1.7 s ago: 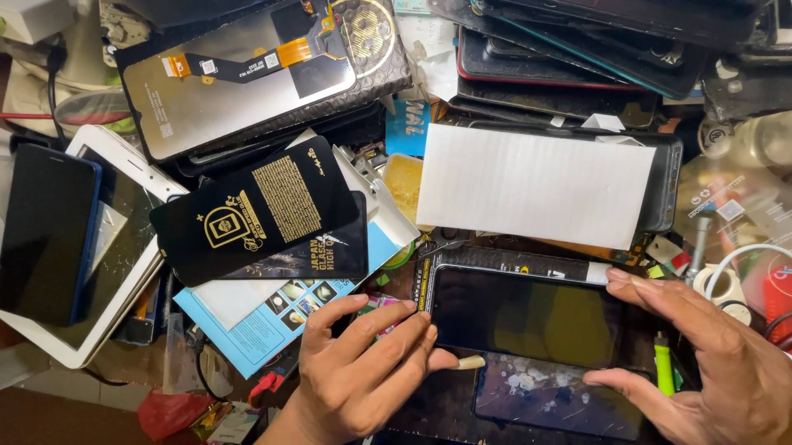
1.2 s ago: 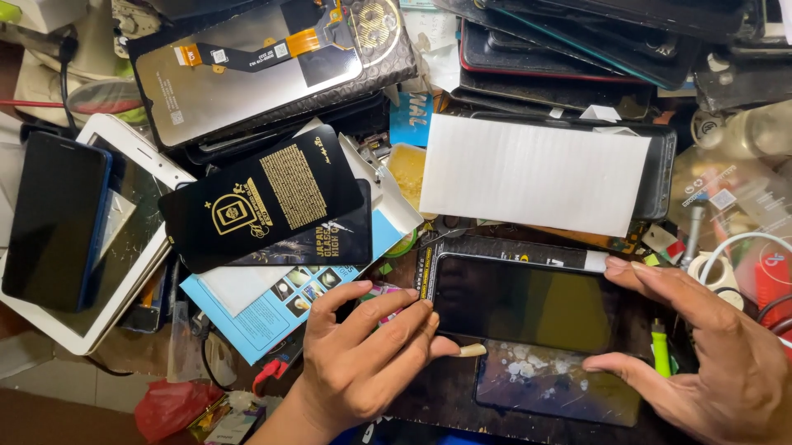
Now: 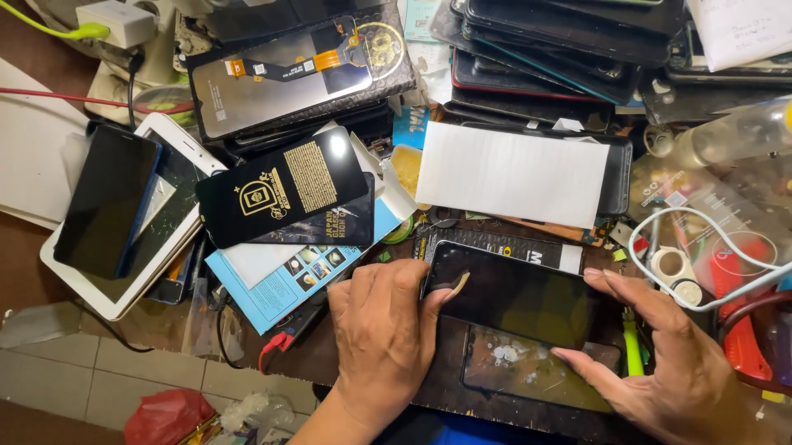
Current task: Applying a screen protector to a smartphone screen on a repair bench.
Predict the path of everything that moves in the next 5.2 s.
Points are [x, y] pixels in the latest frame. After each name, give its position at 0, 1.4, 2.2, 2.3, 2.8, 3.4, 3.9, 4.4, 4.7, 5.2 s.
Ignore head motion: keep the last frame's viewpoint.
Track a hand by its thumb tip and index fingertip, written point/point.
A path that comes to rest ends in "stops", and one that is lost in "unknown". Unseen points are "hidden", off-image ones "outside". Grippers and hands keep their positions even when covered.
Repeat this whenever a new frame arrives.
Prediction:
black smartphone with screen protector: [507, 295] [599, 238] [622, 235] [622, 235] [613, 236] [514, 276] [502, 286] stops
left hand: [445, 289]/[425, 271] [555, 159]/[533, 107] [599, 132]/[563, 110] [600, 133]/[566, 113] [580, 136]/[552, 118] [429, 261]/[418, 201] [440, 295]/[429, 233] [447, 283]/[430, 230] stops
right hand: [557, 348]/[625, 273] [563, 320]/[698, 311] [557, 307]/[696, 326] [558, 306]/[698, 326] [553, 310]/[688, 321] [543, 349]/[649, 293] [558, 339]/[620, 272] [554, 340]/[604, 257] stops

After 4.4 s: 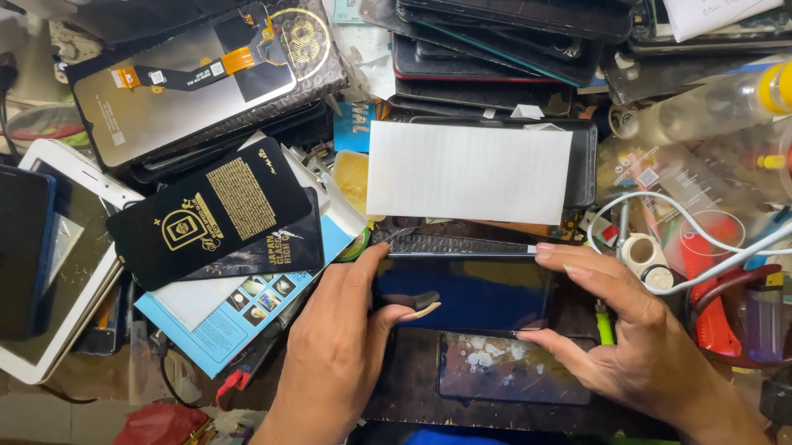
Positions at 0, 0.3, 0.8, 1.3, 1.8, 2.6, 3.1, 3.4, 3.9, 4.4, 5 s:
left hand: [407, 302]/[383, 247] [407, 298]/[382, 243] [409, 300]/[381, 245] [407, 300]/[382, 246] [403, 308]/[361, 279] [403, 308]/[366, 276] [407, 311]/[367, 276] [407, 310]/[370, 260] [408, 310]/[377, 279] [408, 319]/[370, 290] [405, 316]/[368, 286]
right hand: [526, 344]/[570, 264] [531, 343]/[567, 257] [530, 342]/[573, 256] [532, 348]/[578, 260] [534, 344]/[569, 251] [532, 342]/[574, 235] [531, 340]/[574, 236] [530, 343]/[581, 249] [524, 343]/[560, 277] [524, 350]/[565, 278] [526, 344]/[567, 267]

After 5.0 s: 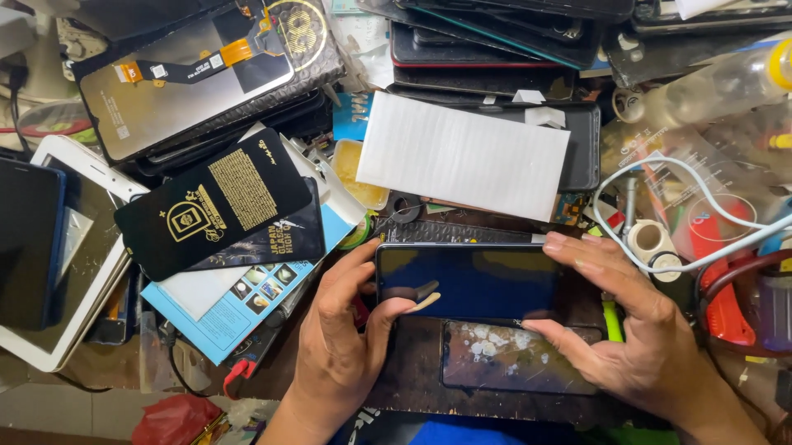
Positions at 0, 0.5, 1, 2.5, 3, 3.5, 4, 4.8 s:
left hand: [406, 303]/[368, 272] [379, 296]/[365, 265] [366, 293]/[353, 257] [362, 294]/[357, 256] [405, 306]/[357, 260] [407, 311]/[351, 266] stops
right hand: [530, 332]/[569, 252] [530, 331]/[552, 241] [530, 333]/[544, 238] [539, 338]/[579, 245] [536, 333]/[545, 242] [535, 334]/[580, 238] [534, 336]/[549, 244] [534, 336]/[550, 248]

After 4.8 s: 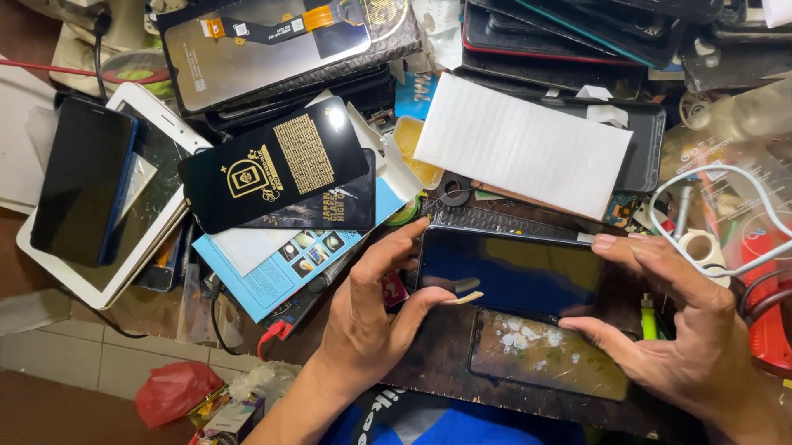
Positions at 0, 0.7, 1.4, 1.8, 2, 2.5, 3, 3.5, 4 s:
right hand: [569, 331]/[597, 245] [569, 326]/[653, 245] [580, 335]/[668, 245] [583, 332]/[675, 243] [584, 331]/[678, 237] [584, 333]/[676, 237] [581, 337]/[682, 246] [582, 341]/[680, 254] [579, 337]/[676, 239]

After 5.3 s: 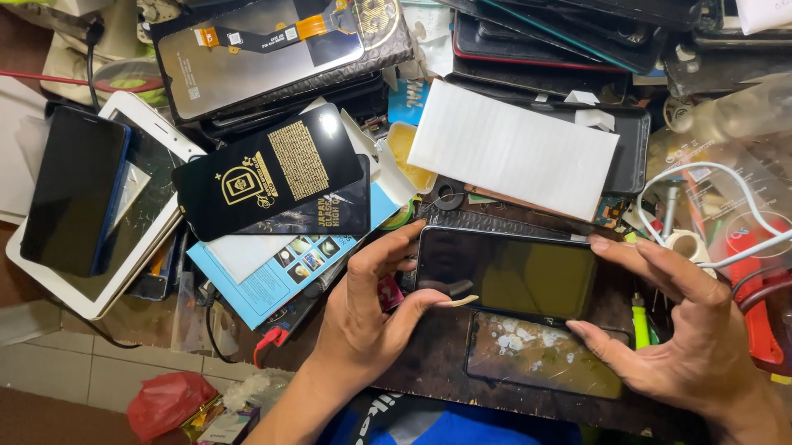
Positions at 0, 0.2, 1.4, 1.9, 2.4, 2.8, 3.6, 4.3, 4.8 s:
left hand: [449, 298]/[405, 243] [447, 297]/[405, 240] [446, 294]/[401, 239] [447, 294]/[405, 239] [447, 295]/[404, 241] [448, 297]/[405, 241] [451, 297]/[406, 240] [436, 285]/[416, 243] [444, 293]/[410, 246]
right hand: [573, 330]/[648, 247] [576, 332]/[638, 237] [576, 333]/[635, 241] [578, 334]/[638, 236] [577, 332]/[643, 236] [575, 329]/[654, 232] [579, 330]/[660, 244] stops

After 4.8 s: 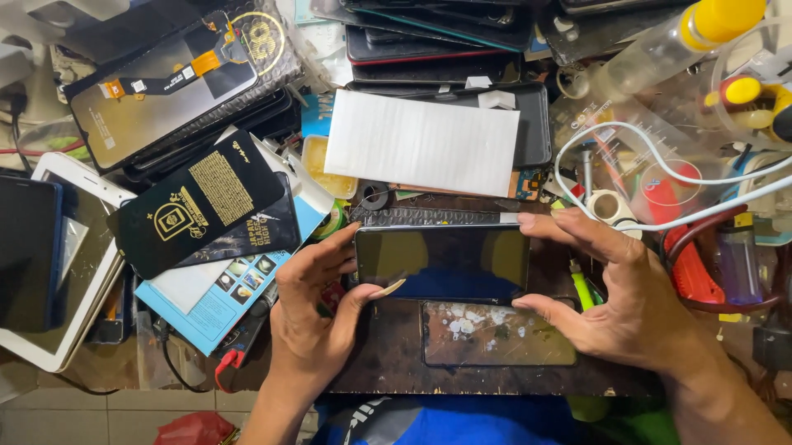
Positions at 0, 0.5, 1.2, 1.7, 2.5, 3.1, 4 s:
black smartphone with screen protector: [442, 263] [443, 261] [444, 262] [445, 266] [434, 275] [461, 150] [473, 93]
left hand: [377, 289]/[332, 250] [378, 287]/[333, 247] [377, 287]/[333, 248] [377, 290]/[336, 252] [367, 294]/[339, 250] [323, 65]/[358, 34] [390, 29]/outside
right hand: [518, 308]/[561, 209] [518, 307]/[564, 209] [519, 312]/[542, 217] [522, 315]/[582, 234] [516, 311]/[552, 247] [515, 270]/[593, 207] [462, 223]/[566, 163]

